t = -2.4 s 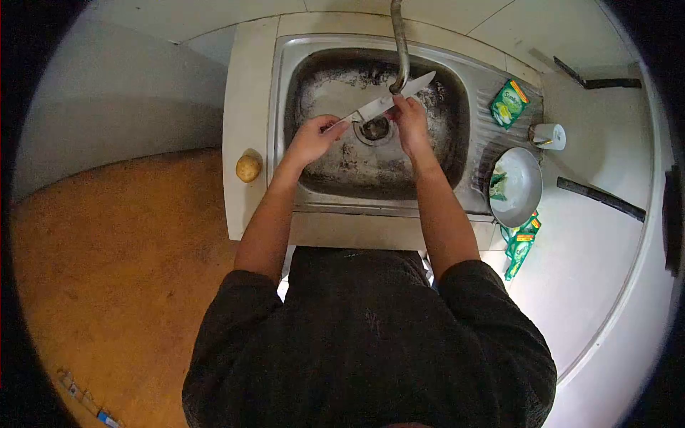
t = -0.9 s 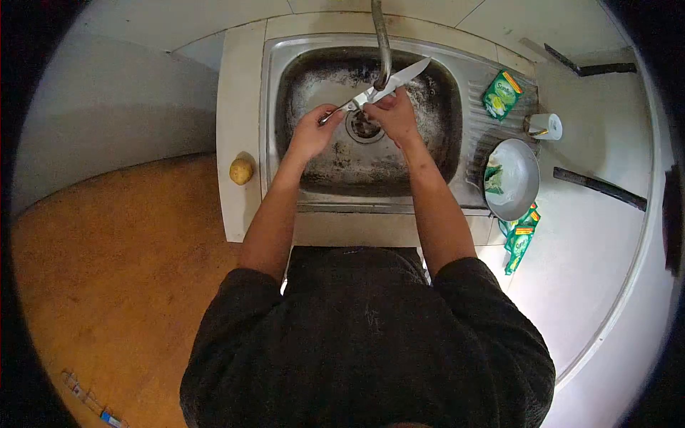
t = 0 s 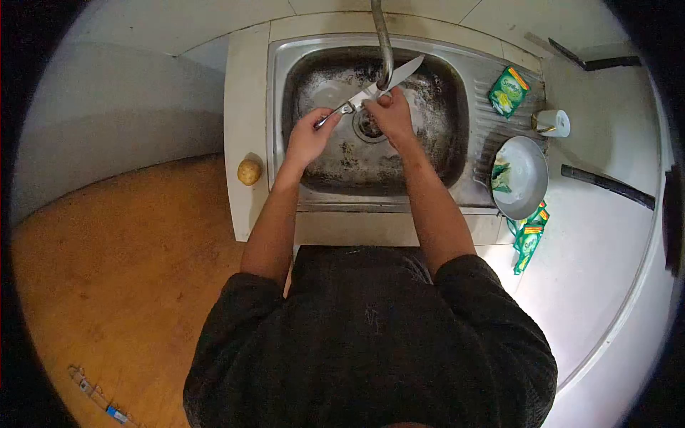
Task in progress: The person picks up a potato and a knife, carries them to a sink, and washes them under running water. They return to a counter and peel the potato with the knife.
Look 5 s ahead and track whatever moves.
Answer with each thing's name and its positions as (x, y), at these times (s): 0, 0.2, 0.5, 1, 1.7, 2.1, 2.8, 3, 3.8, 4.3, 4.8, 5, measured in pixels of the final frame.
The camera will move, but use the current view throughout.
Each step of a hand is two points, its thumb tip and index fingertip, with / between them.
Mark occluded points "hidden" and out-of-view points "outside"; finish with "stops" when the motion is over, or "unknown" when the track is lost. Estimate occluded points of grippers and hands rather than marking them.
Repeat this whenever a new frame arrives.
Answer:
large steel kitchen knife: (369, 92) (354, 94) (349, 106) (370, 98) (378, 97) (375, 95) (375, 93) (381, 98) (390, 97) (390, 92) (427, 90) (383, 89)
left hand: (337, 114)/(333, 113) (324, 118)/(322, 119) (315, 129)/(312, 128) (336, 117)/(332, 116) (346, 116)/(338, 112) (345, 115)/(338, 112) (342, 109)/(355, 127) (351, 111)/(364, 135) (356, 112)/(361, 136) (357, 105)/(360, 128) (387, 99)/(383, 100) (351, 120)/(352, 119)
right hand: (365, 96)/(376, 87) (362, 90)/(367, 90) (367, 85)/(367, 91) (389, 84)/(392, 87) (376, 105)/(397, 82) (374, 103)/(394, 79) (379, 92)/(388, 79) (378, 95)/(381, 88) (375, 102)/(385, 97) (386, 96)/(390, 93) (420, 87)/(415, 89) (373, 91)/(355, 99)

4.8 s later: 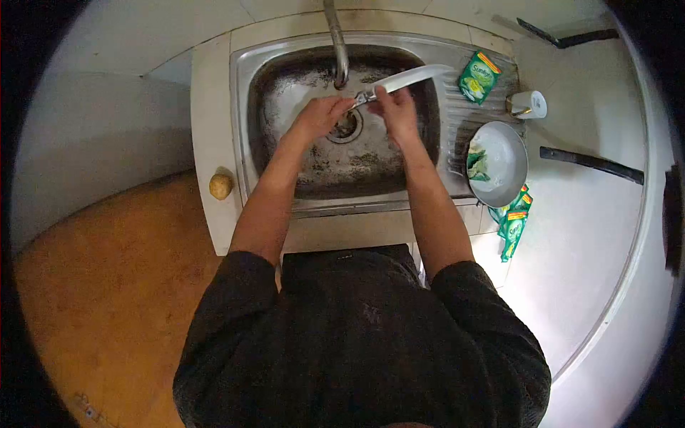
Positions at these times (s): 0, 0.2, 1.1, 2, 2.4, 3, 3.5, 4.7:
large steel kitchen knife: (391, 85) (345, 89) (401, 92) (413, 112) (377, 86) (379, 78) (371, 86) (384, 91)
yellow-brown potato: (221, 186) (221, 186) (253, 147) (334, 100) (339, 101) (343, 97) (330, 96) (340, 100)
left hand: (349, 99)/(347, 100) (315, 124)/(317, 122) (255, 138)/(249, 129) (331, 79)/(343, 85) (330, 81)/(345, 99) (343, 93)/(347, 87) (337, 103)/(331, 81) (343, 110)/(336, 87)
right hand: (384, 83)/(379, 85) (335, 92)/(319, 102) (388, 117)/(389, 124) (399, 134)/(401, 141) (356, 93)/(359, 105) (362, 79)/(355, 87) (348, 91)/(346, 93) (357, 92)/(350, 91)

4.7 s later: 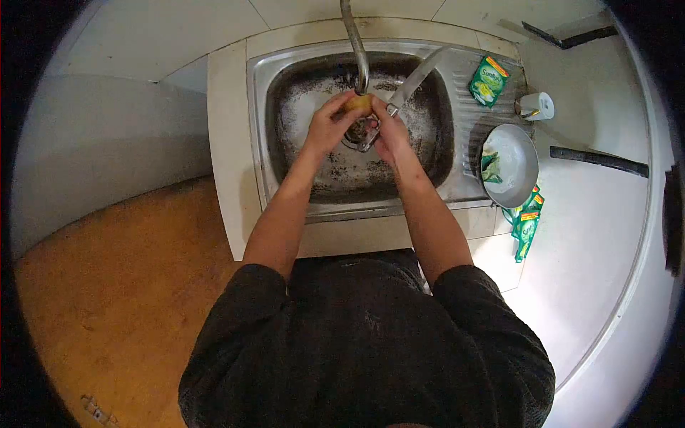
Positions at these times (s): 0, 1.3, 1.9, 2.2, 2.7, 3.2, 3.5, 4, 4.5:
large steel kitchen knife: (400, 96) (395, 85) (391, 86) (389, 85) (390, 86) (403, 88) (394, 89) (389, 88) (387, 86)
yellow-brown potato: (359, 105) (358, 103) (354, 106) (354, 107) (357, 104) (368, 98) (359, 107) (357, 109) (329, 108)
left hand: (362, 115)/(354, 93) (354, 102)/(350, 87) (347, 101)/(344, 92) (349, 102)/(346, 94) (353, 104)/(349, 92) (376, 106)/(367, 89) (355, 103)/(354, 94) (354, 98)/(353, 95) (321, 99)/(324, 94)
right hand: (374, 97)/(367, 97) (372, 90)/(365, 87) (364, 93)/(357, 91) (367, 92)/(360, 97) (371, 93)/(364, 100) (388, 88)/(376, 93) (374, 90)/(363, 93) (371, 94)/(362, 98) (363, 84)/(350, 97)

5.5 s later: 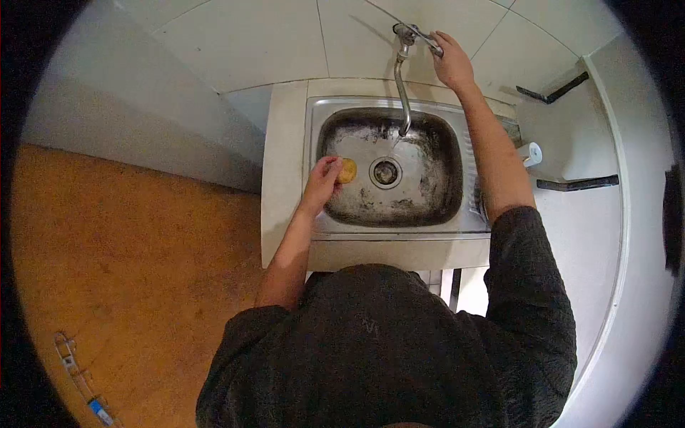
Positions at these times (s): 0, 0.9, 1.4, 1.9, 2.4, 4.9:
large steel kitchen knife: (411, 29) (443, 103) (436, 140) (450, 38) (444, 37) (433, 369)
yellow-brown potato: (345, 170) (339, 178) (337, 178) (324, 176) (320, 174) (312, 379)
metal faucet lever: (414, 32) (423, 44) (423, 44) (426, 45) (422, 44) hidden
left hand: (339, 157)/(340, 158) (339, 162)/(342, 163) (351, 179)/(341, 169) (339, 178)/(328, 168) (335, 172)/(324, 164) (316, 385)/(319, 373)
right hand: (434, 46)/(434, 33) (426, 122)/(428, 121) (414, 141)/(405, 138) (432, 43)/(439, 45) (426, 42)/(434, 46) (417, 374)/(417, 374)

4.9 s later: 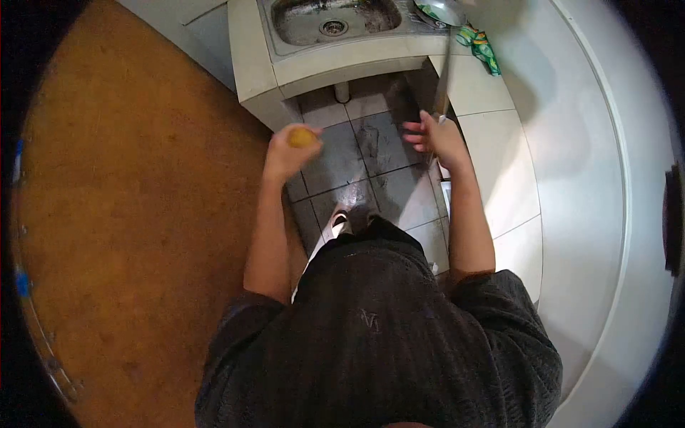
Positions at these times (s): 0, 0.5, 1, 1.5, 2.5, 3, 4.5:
large steel kitchen knife: (441, 94) (440, 162) (434, 216) (316, 362) (174, 385) (152, 382) (147, 422)
yellow-brown potato: (302, 138) (338, 244) (340, 306) (303, 397) (202, 412) (171, 411) outside
left hand: (308, 140)/(308, 128) (349, 245)/(347, 223) (348, 310)/(336, 300) (312, 399)/(301, 393) (201, 411)/(198, 407) (167, 408)/(167, 408) outside
right hand: (429, 110)/(433, 121) (429, 184)/(430, 191) (413, 246)/(419, 244) (323, 369)/(330, 357) (183, 388)/(189, 386) (157, 385)/(161, 383) (149, 423)/(152, 421)

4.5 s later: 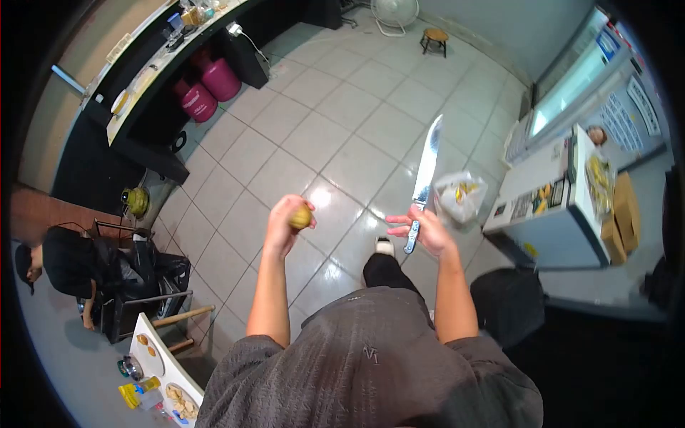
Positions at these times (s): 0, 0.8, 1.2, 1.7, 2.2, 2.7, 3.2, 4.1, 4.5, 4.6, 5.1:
large steel kitchen knife: (424, 182) (350, 21) outside outside outside outside outside outside stops
yellow-brown potato: (300, 217) (279, 39) (287, 12) outside outside outside outside outside outside outside outside
left hand: (302, 202)/(303, 202) (283, 30)/(282, 35) (289, 6)/(289, 11) outside outside outside outside outside outside outside outside
right hand: (414, 200)/(403, 211) (354, 24)/(354, 33) outside/(344, 5) outside outside outside outside outside outside outside outside

